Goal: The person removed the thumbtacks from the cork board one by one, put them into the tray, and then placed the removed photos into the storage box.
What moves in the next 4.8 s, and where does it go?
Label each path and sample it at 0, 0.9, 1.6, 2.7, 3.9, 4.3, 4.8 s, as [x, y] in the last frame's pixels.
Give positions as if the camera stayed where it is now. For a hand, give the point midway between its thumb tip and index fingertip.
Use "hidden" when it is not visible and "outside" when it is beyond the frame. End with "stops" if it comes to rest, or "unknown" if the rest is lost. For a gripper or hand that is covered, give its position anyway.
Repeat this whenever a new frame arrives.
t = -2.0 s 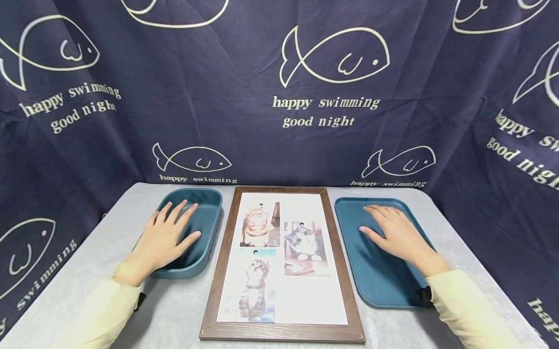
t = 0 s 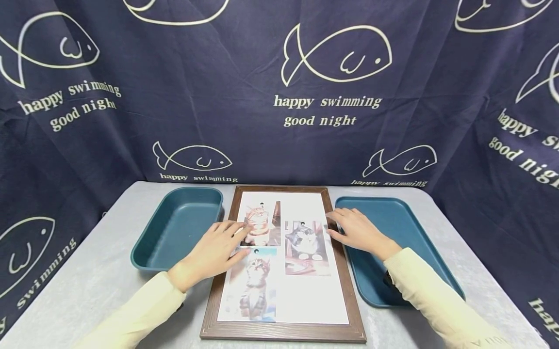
left hand: [254, 240] [281, 250] [296, 255] stops
right hand: [332, 225] [315, 227] [307, 228] stops

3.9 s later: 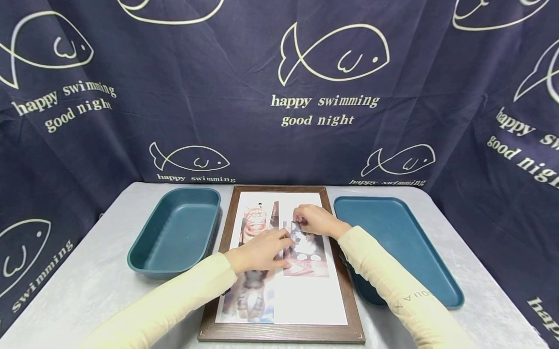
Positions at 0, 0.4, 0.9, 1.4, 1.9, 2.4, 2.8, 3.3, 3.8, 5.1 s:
black thumbtack: [300, 223] [300, 223] [300, 222] [300, 223] [300, 222] [300, 222] [300, 220] [301, 217] [310, 215] [349, 214]
right hand: [304, 225] [305, 224] [304, 224] [304, 223] [304, 224] [304, 224] [305, 223] [307, 220] [316, 218] [356, 215]

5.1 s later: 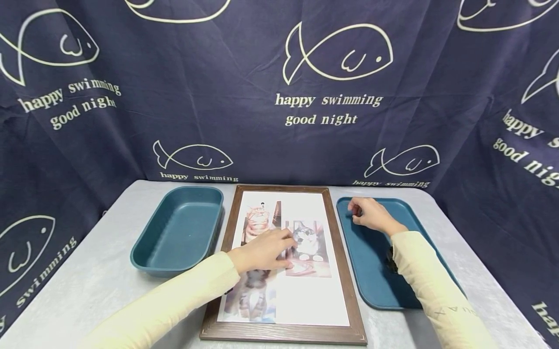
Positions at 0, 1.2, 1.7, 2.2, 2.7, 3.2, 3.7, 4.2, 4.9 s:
right hand: [359, 216] [364, 219] [361, 215] [350, 216] [338, 219] [329, 223] [324, 226] stops

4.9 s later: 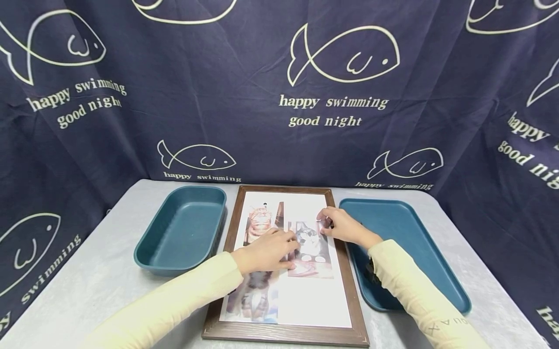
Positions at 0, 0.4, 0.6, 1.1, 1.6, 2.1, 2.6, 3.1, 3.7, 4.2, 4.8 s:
left hand: [301, 260] [301, 253] [297, 250] [276, 233] [254, 222] [228, 213] [207, 208] [187, 202] [166, 204] [161, 213] [162, 214]
right hand: [325, 226] [325, 227] [325, 227] [325, 226] [327, 224] [327, 223] [327, 222] [328, 222] [328, 221] [328, 219] [330, 213]

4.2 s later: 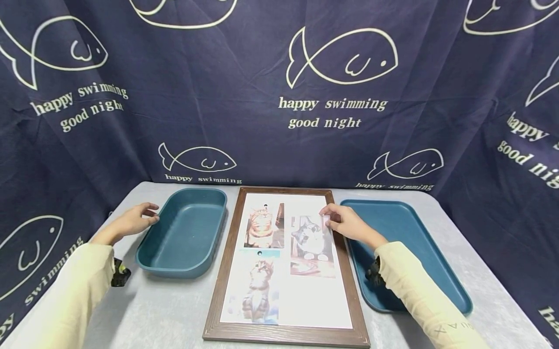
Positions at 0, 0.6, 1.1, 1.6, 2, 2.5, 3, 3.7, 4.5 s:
gray and white cat photo: [311, 245] [311, 239] [312, 233] [304, 233] [293, 233] [278, 236] [259, 234] [229, 231] [200, 223]
right hand: [328, 219] [330, 214] [332, 209] [323, 207] [312, 206] [295, 207] [276, 207] [251, 205] [228, 199]

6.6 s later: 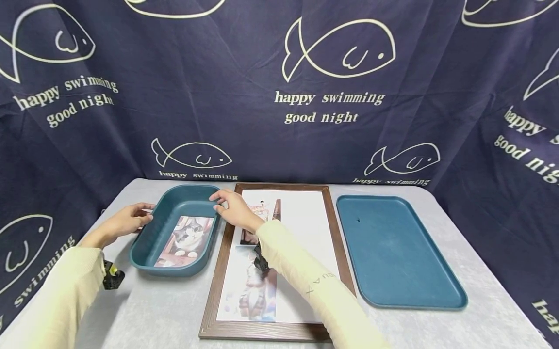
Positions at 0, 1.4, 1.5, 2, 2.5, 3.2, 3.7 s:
left hand: [158, 214] [184, 196] [191, 195] [214, 200] [230, 211] [242, 223] [247, 225]
right hand: [216, 203] [264, 200] [267, 199] [274, 198] [273, 200] [269, 204] [267, 203]

